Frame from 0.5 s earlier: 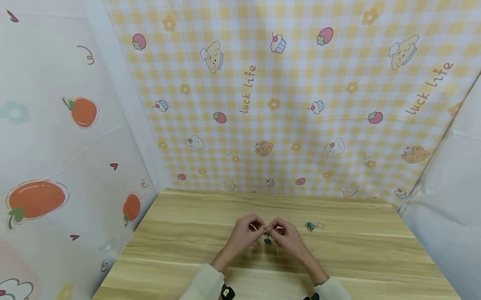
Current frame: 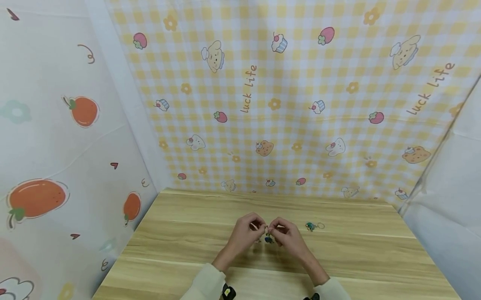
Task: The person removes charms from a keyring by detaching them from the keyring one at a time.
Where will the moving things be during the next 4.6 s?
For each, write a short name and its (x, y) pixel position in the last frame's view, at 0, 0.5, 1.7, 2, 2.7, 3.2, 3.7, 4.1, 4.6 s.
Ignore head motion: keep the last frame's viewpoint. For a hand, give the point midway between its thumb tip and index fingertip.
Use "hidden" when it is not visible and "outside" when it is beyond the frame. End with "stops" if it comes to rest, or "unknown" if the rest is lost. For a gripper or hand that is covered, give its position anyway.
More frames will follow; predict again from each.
pink and green charm: (259, 240) (260, 241) (258, 228) (257, 222) (238, 211) (225, 213) (223, 216) stops
blue charm: (268, 239) (266, 241) (270, 241) (272, 239) (277, 238) stops
metal keyring with key: (268, 232) (267, 232) (270, 232) (272, 231) (277, 229) stops
left hand: (263, 228) (264, 228) (257, 221) (253, 215) (230, 204) (216, 208) (211, 212) (209, 216) (208, 215)
right hand: (267, 232) (266, 232) (270, 230) (271, 231) (276, 228) stops

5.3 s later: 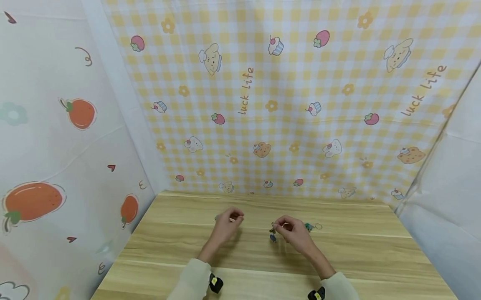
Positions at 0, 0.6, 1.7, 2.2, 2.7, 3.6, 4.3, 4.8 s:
blue charm: (273, 238) (271, 242) (265, 243) stops
metal keyring with key: (272, 229) (271, 233) (265, 234) stops
left hand: (240, 218) (269, 230) (263, 229) (263, 231) (263, 232) (264, 236) (263, 234) (263, 232)
right hand: (271, 228) (269, 232) (266, 235) (267, 233) (266, 233) (268, 238) (265, 239) (264, 238)

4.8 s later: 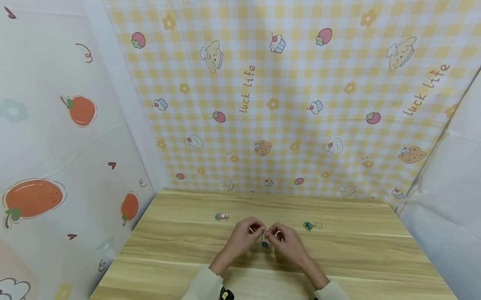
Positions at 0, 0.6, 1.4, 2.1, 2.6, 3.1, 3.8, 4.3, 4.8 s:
blue charm: (265, 244) (265, 241) (264, 243) (266, 244) (264, 240) (267, 239) (266, 236) (267, 232) (266, 230)

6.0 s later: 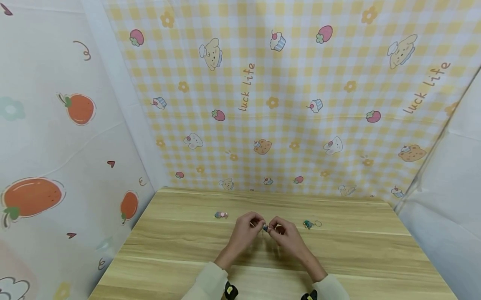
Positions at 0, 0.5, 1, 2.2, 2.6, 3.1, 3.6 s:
blue charm: (266, 228) (269, 233) (278, 232) (310, 237) (314, 235) stops
left hand: (263, 224) (262, 223) (262, 223) (259, 223) (258, 223) (257, 223) (250, 226)
right hand: (265, 232) (270, 231) (279, 229) (315, 234) (325, 233) (332, 235) (333, 238)

